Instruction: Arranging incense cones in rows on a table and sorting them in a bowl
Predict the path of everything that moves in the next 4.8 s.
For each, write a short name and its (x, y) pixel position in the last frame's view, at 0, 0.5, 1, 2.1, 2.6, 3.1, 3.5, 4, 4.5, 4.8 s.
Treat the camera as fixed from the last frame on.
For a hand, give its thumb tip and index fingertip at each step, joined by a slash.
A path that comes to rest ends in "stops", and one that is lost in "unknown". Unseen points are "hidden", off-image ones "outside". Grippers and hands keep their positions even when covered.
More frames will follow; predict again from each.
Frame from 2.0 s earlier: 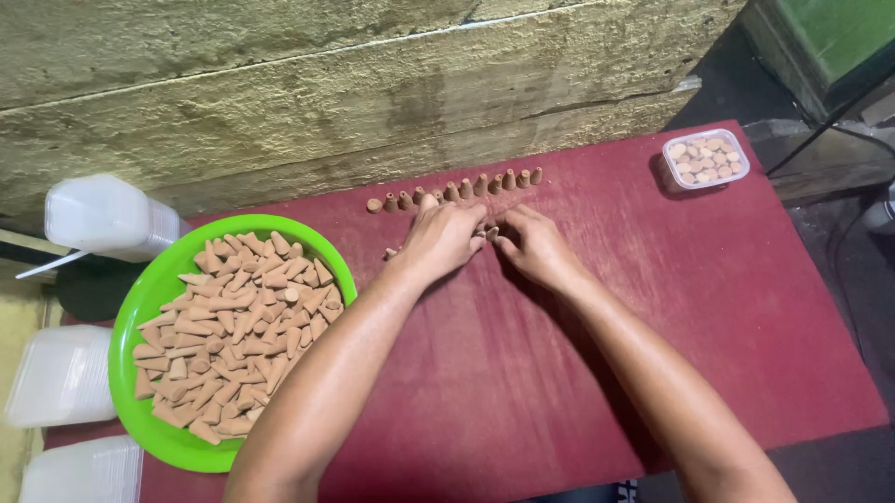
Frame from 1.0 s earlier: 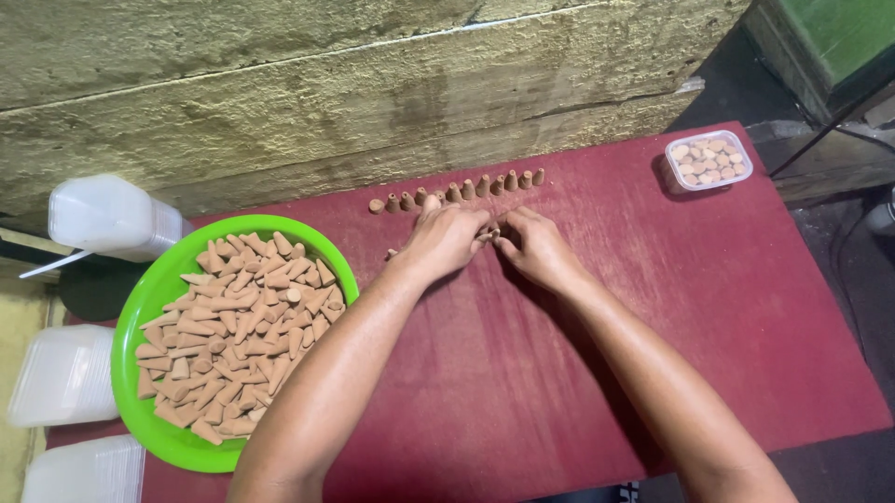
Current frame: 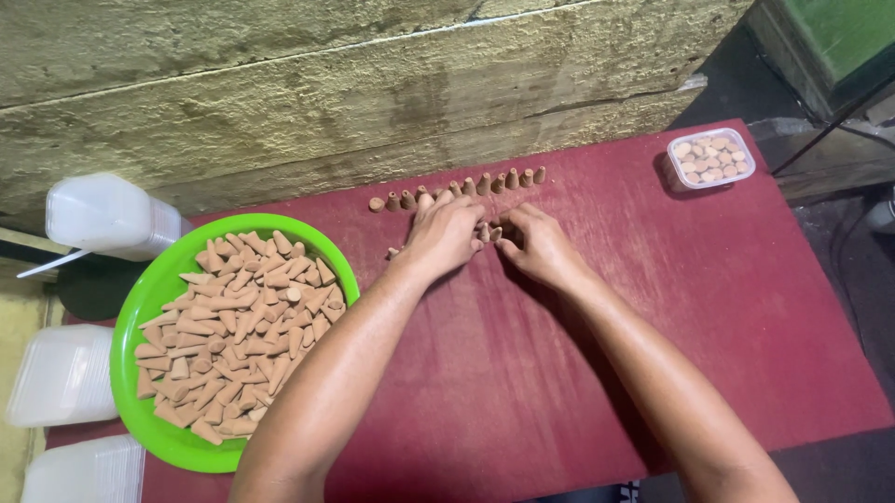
left hand: (482, 249)/(477, 234) (463, 236)/(461, 230) (297, 399)/(288, 407) (235, 340)/(217, 322) (201, 351)/(193, 341) (97, 410)/(81, 378) (103, 408)/(99, 374) (103, 405)/(108, 375) (109, 403)/(114, 370) (104, 403)/(104, 372)
right hand: (501, 245)/(497, 226) (515, 226)/(512, 210) (383, 317)/(376, 321) (341, 310)/(316, 304) (318, 325)/(298, 317) (178, 436)/(154, 401) (255, 359)/(248, 333) (197, 339)/(164, 308) (234, 367)/(217, 362) (246, 361)/(204, 353)

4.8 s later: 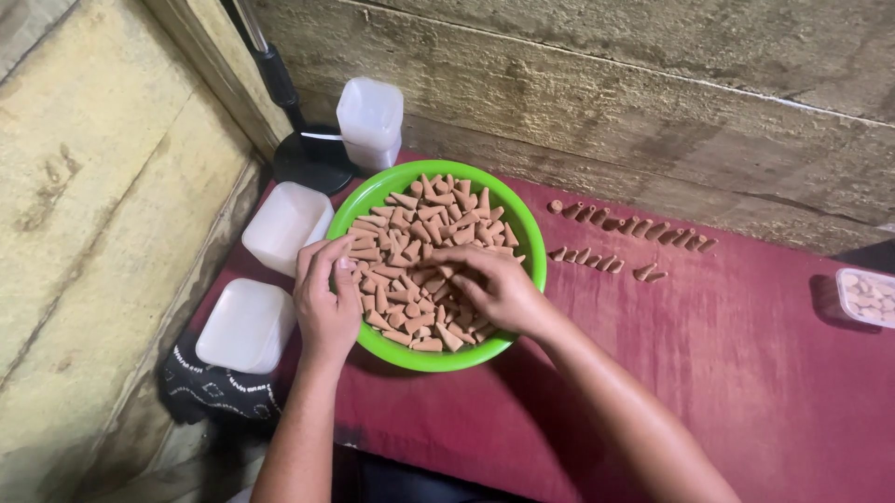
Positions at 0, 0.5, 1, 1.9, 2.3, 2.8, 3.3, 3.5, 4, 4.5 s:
small brown incense cone: hidden hidden hidden (432, 328) (613, 354) (684, 291) (675, 277) (673, 274) (667, 273) (662, 273)
small brown incense cone: hidden hidden hidden (565, 327) (683, 365) (732, 310) (689, 282) (679, 277) (671, 275) (665, 275)
left hand: (338, 258)/(351, 234) (340, 256)/(342, 235) (338, 255)/(345, 235) (439, 334)/(436, 316) (612, 362)/(621, 351) (683, 304)/(689, 295) (674, 285)/(675, 277) (669, 282)/(670, 275) (664, 282)/(665, 274) (661, 281)/(655, 277)
right hand: (451, 278)/(429, 255) (482, 250)/(473, 237) (450, 340)/(438, 321) (561, 344)/(559, 334) (684, 367)/(685, 365) (726, 315)/(735, 307) (692, 288)/(696, 279) (679, 285)/(685, 277) (672, 284)/(678, 274) (667, 284)/(671, 275)

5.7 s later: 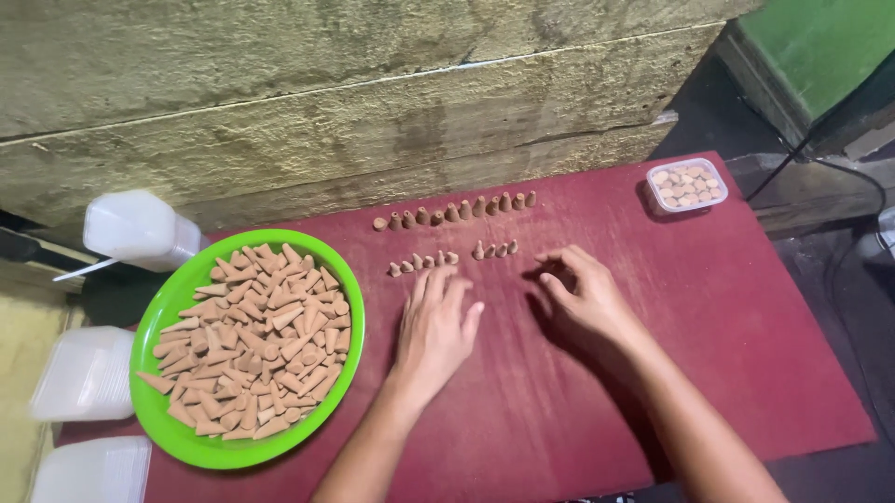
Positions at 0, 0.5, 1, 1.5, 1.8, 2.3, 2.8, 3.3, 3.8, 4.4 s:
left hand: (477, 309)/(469, 288) (369, 425)/(356, 449) (163, 475)/(175, 463) (212, 347)/(197, 323) (286, 358)/(292, 331) (310, 354)/(296, 322) (232, 321)/(236, 296) (286, 417)/(288, 402) (260, 392)/(261, 376) (293, 379)/(296, 371)
right hand: (542, 278)/(538, 260) (456, 332)/(463, 343) (299, 342)/(285, 303) (283, 328)/(279, 317) (286, 310)/(275, 300) (293, 292)/(281, 288) (293, 304)/(280, 300) (294, 312)/(285, 282) (300, 308)/(284, 295) (399, 347)/(391, 341)

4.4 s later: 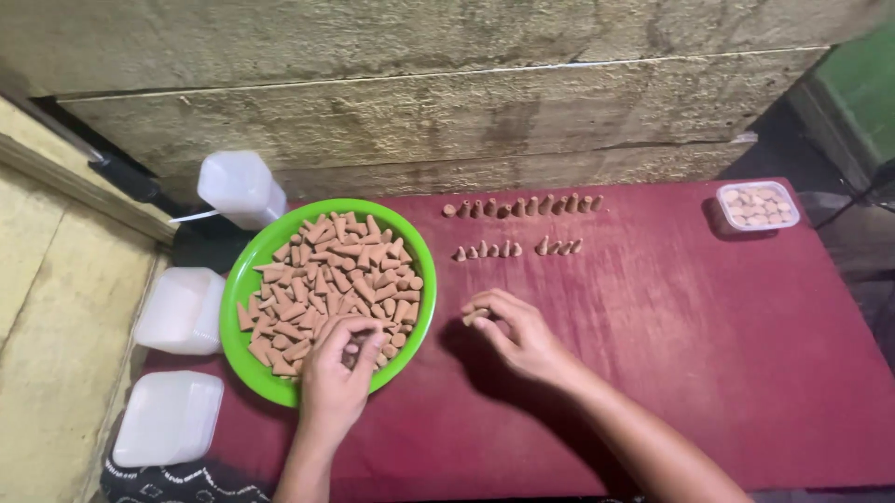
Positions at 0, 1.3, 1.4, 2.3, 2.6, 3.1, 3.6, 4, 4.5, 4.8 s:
small brown incense cone: (380, 328) (593, 241) (592, 241) (587, 244) stops
small brown incense cone: (471, 317) (609, 244) (607, 244) (599, 244) stops
left hand: (378, 335)/(380, 329) (591, 248)/(589, 244) (590, 250)/(589, 245) (583, 254)/(582, 250) (587, 250)/(584, 249) (586, 258)/(587, 246) (586, 257)/(586, 247) (584, 260)/(587, 244) (563, 250)/(564, 241) (479, 303)/(467, 315)
right hand: (475, 320)/(465, 315) (609, 246)/(605, 237) (605, 247)/(602, 239) (598, 253)/(597, 242) (597, 257)/(597, 244) (600, 256)/(602, 241) (596, 252)/(607, 244) (593, 253)/(605, 244) (622, 260)/(627, 250) (595, 271)/(596, 281)

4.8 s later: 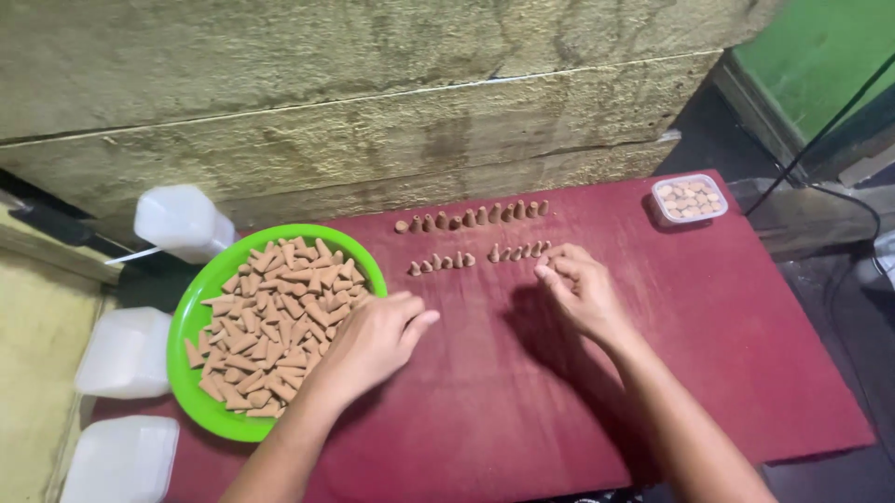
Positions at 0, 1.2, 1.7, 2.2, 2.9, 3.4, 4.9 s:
green plastic bowl of incense cones: (277, 333) (277, 333) (284, 330) (295, 391) (316, 397) (313, 398) (284, 326)
left hand: (426, 314)/(416, 327) (218, 374)/(214, 342) (193, 397)/(171, 367) (193, 475)/(175, 445) (217, 491)/(229, 467) (213, 492)/(220, 460) (198, 393)/(176, 368)
right hand: (540, 272)/(542, 282) (314, 373)/(298, 352) (368, 274)/(366, 243) (379, 319)/(373, 292) (292, 261)/(302, 257) (298, 289)/(284, 278) (361, 255)/(350, 231)

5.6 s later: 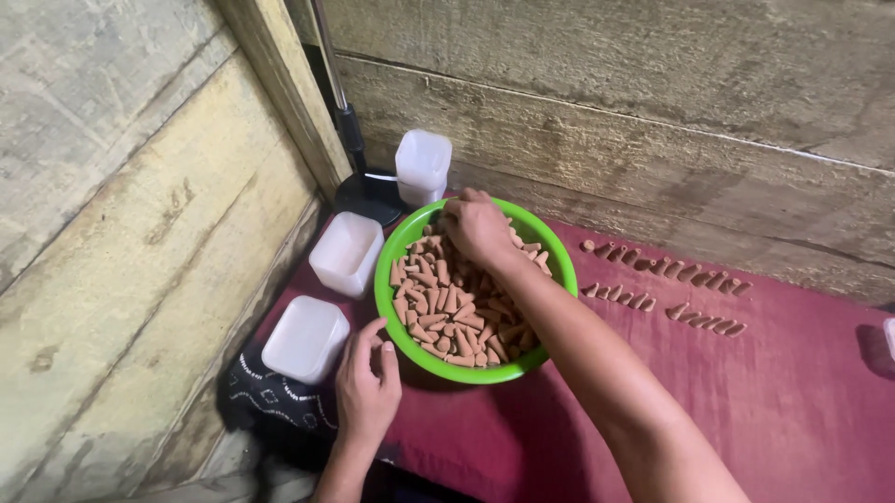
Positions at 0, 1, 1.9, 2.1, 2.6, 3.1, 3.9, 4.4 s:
small brown incense cone: hidden hidden (498, 274) (551, 324) (711, 400) (769, 349) (753, 332) (751, 332)
small brown incense cone: hidden hidden (554, 318) (634, 376) (798, 427) (814, 372) (760, 335) (761, 336)
left hand: (384, 347)/(385, 320) (416, 248)/(410, 239) (494, 288)/(498, 277) (549, 333)/(553, 321) (703, 411)/(713, 404) (759, 359)/(768, 351) (748, 339)/(747, 332) (741, 343)/(741, 330)
right hand: (444, 216)/(447, 219) (524, 280)/(531, 278) (555, 327)/(554, 324) (640, 384)/(630, 377) (795, 432)/(795, 423) (811, 379)/(817, 369) (758, 344)/(762, 336) (758, 345)/(763, 331)

